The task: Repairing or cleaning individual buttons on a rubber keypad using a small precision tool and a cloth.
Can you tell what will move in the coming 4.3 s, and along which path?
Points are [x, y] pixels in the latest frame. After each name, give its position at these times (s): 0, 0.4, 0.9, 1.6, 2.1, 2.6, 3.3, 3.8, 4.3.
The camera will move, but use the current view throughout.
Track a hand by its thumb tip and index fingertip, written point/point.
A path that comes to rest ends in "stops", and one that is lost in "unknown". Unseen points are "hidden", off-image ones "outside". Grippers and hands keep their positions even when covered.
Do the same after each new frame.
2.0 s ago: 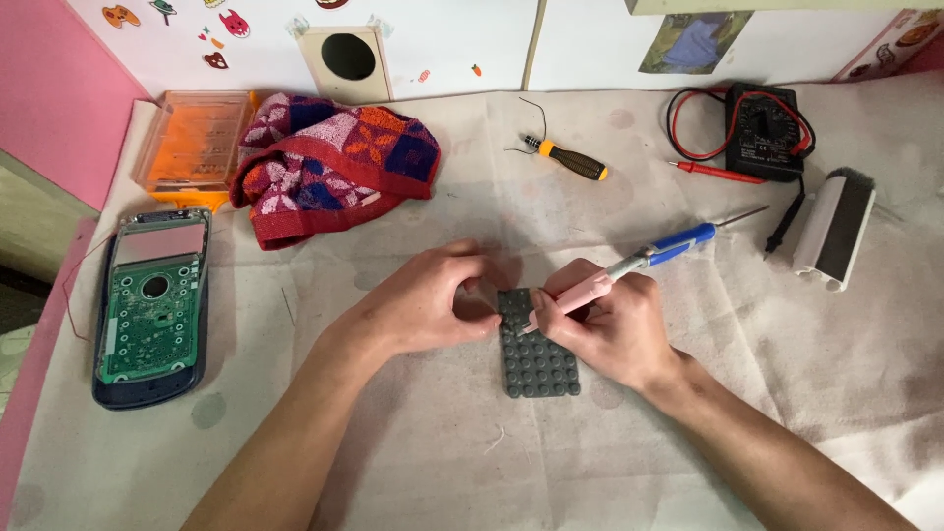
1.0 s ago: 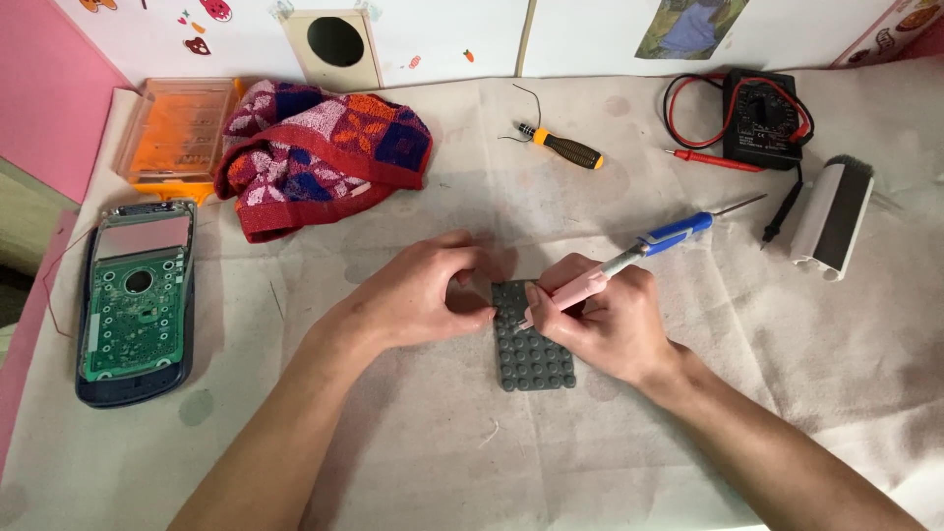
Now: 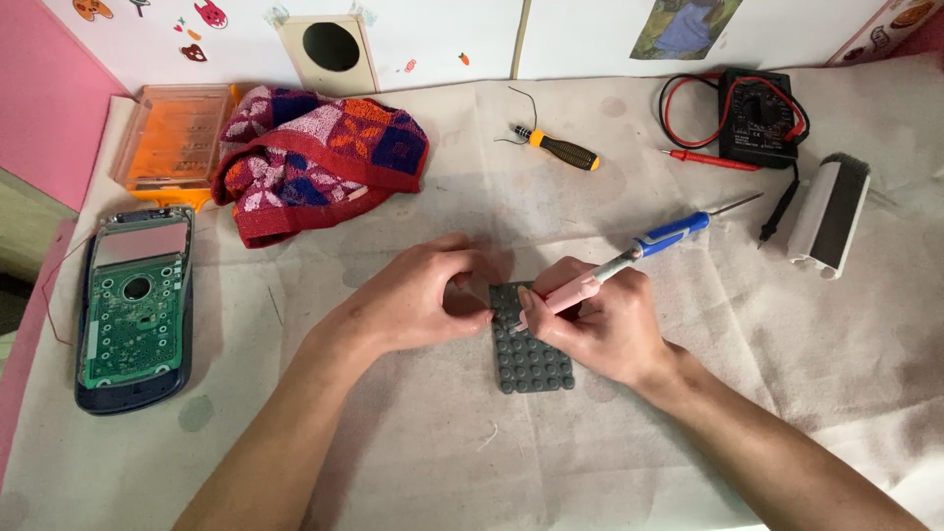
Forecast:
left hand: [495, 316]/[490, 291] [497, 317]/[491, 292] [497, 319]/[486, 294] [500, 319]/[488, 294] [495, 318]/[481, 293] [498, 320]/[476, 297] [496, 319]/[468, 297] [494, 319]/[468, 294] [500, 322]/[476, 298]

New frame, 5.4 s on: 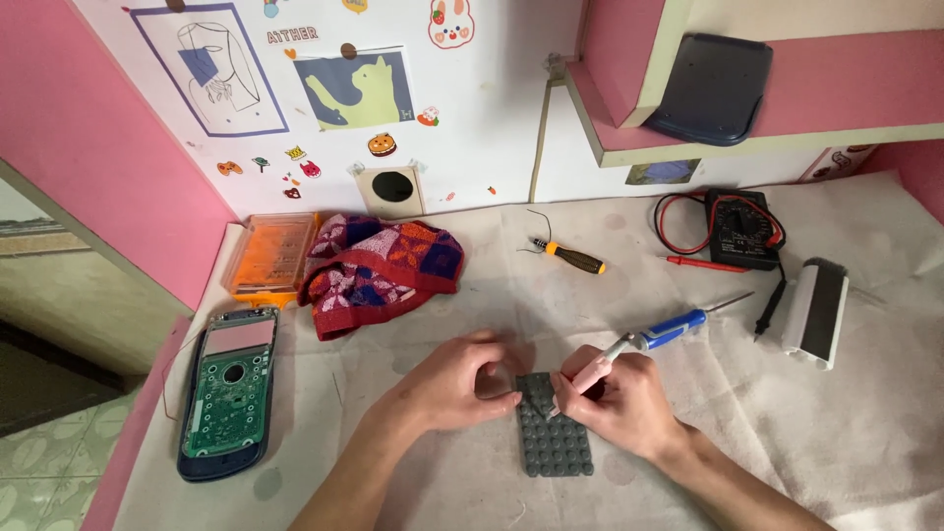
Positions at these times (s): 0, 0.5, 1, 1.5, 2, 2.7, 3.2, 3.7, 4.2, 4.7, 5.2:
right hand: [558, 376]/[586, 404] [557, 377]/[578, 410] [559, 377]/[587, 403] [558, 377]/[578, 396] [563, 376]/[584, 400] [557, 377]/[582, 399] [556, 374]/[581, 398] [554, 378]/[584, 403] [571, 361]/[586, 373] [554, 375]/[570, 387] [558, 370]/[574, 383]

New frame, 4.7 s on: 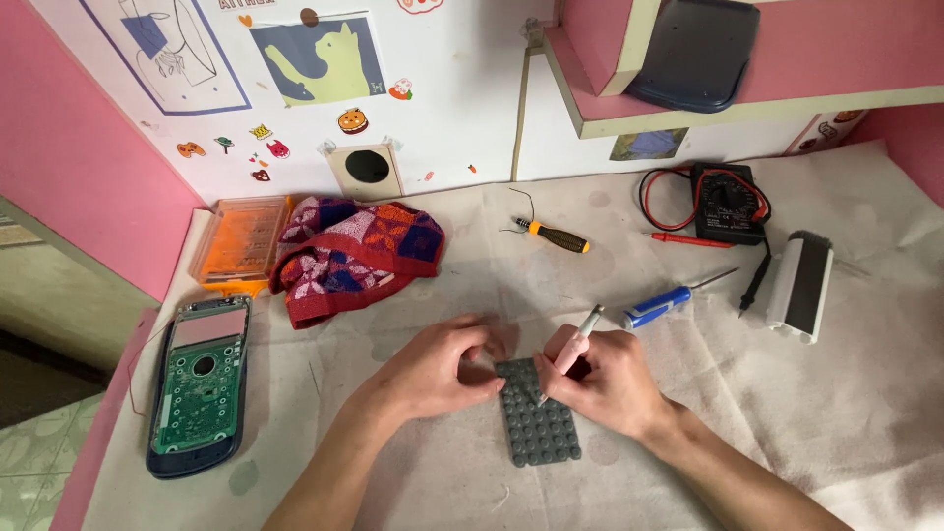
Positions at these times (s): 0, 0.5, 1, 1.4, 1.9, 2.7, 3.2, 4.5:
left hand: [505, 388]/[486, 369] [505, 388]/[496, 366] [512, 382]/[516, 367] [505, 368]/[513, 348] [492, 356]/[500, 332] stops

